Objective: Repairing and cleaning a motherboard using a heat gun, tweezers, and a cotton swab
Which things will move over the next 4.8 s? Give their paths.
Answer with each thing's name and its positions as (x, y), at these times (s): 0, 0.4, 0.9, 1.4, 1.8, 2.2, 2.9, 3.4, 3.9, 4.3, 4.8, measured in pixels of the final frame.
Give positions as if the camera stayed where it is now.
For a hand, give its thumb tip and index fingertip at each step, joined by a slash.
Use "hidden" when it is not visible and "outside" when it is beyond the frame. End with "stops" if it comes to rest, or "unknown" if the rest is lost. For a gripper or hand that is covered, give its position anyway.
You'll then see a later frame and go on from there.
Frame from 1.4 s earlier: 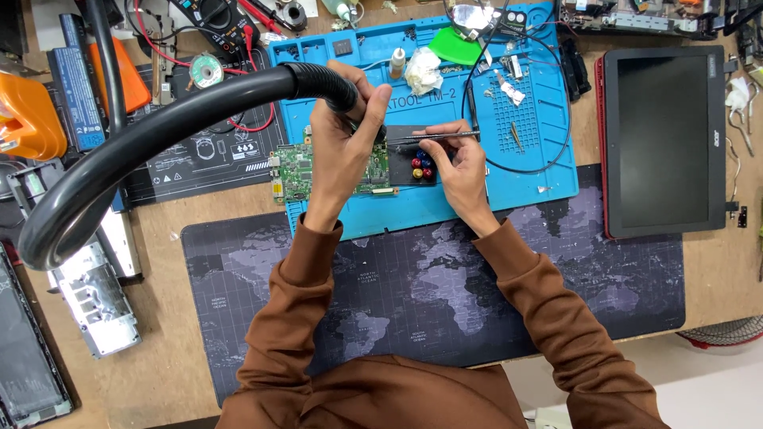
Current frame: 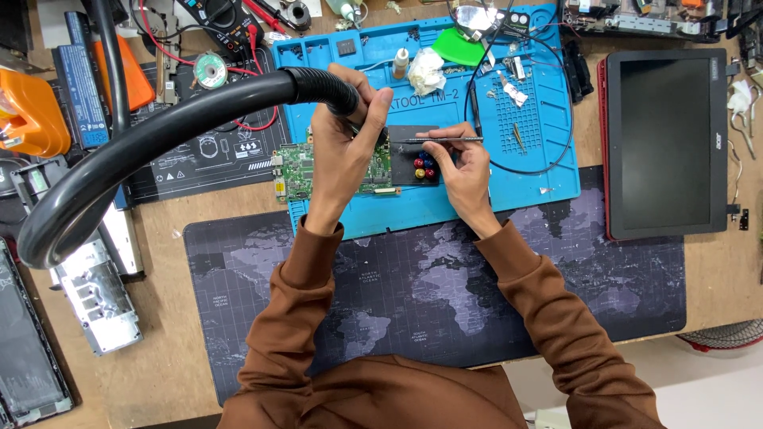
left hand: (388, 94)/(372, 105) (390, 97)/(376, 111) (397, 101)/(384, 112) (394, 97)/(381, 108) (393, 101)/(379, 109) (398, 100)/(385, 113) (396, 99)/(384, 111) stops

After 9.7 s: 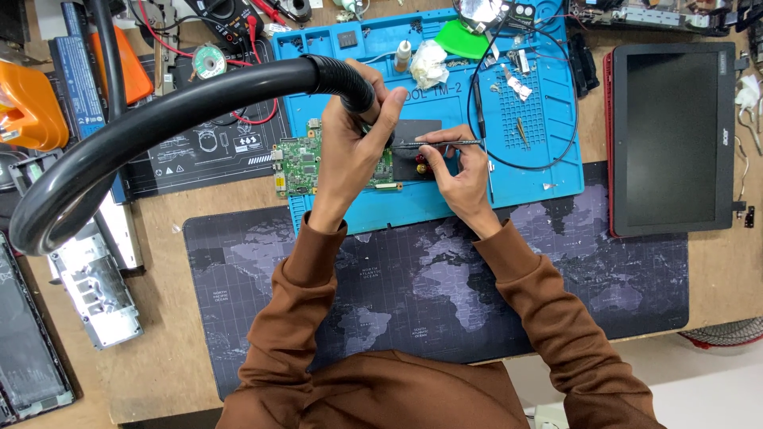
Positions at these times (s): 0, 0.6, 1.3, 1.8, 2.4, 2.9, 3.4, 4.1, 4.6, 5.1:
black heat gun with hose: (360, 95) (359, 97) (357, 96) (359, 98) (355, 98) (347, 101) (347, 105) (352, 102) (354, 102) (358, 98)
metal tweezers: (436, 143) (437, 143) (439, 142) (441, 142) (435, 145) (455, 138) (448, 137) (438, 141) stops
left hand: (401, 93)/(387, 104) (399, 95)/(385, 106) (397, 94)/(384, 105) (399, 97)/(386, 107) (395, 97)/(382, 107) (389, 91)/(372, 99) (389, 96)/(370, 102) (394, 94)/(376, 103) (394, 94)/(378, 102) (397, 93)/(382, 104)
right hand: (423, 145)/(424, 141) (423, 145)/(423, 141) (425, 144)/(425, 141) (428, 143)/(428, 139) (420, 146)/(419, 143) (439, 138)/(440, 133) (434, 138)/(433, 132) (424, 142)/(424, 137) stops

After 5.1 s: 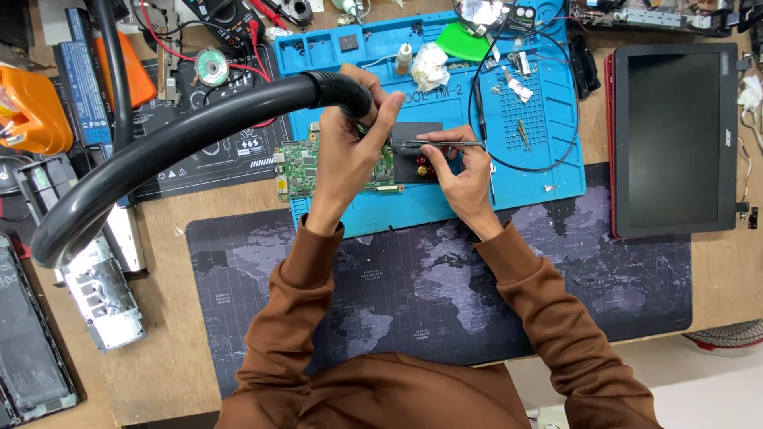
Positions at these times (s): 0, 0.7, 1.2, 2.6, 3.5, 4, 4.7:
black heat gun with hose: (358, 102) (356, 101) (356, 100) (255, 149) (200, 196) (74, 193) outside
metal tweezers: (439, 143) (438, 143) (438, 144) (452, 159) stops
left hand: (397, 97)/(381, 108) (397, 96)/(381, 105) (397, 96)/(381, 105) (255, 152)/(265, 121) (208, 317)/(197, 303) (74, 260)/(43, 242) outside
right hand: (425, 144)/(425, 139) (424, 145)/(424, 140) (425, 144)/(423, 140) (415, 197)/(415, 177) (194, 206)/(187, 198) (105, 266)/(99, 254) (209, 294)/(205, 270)

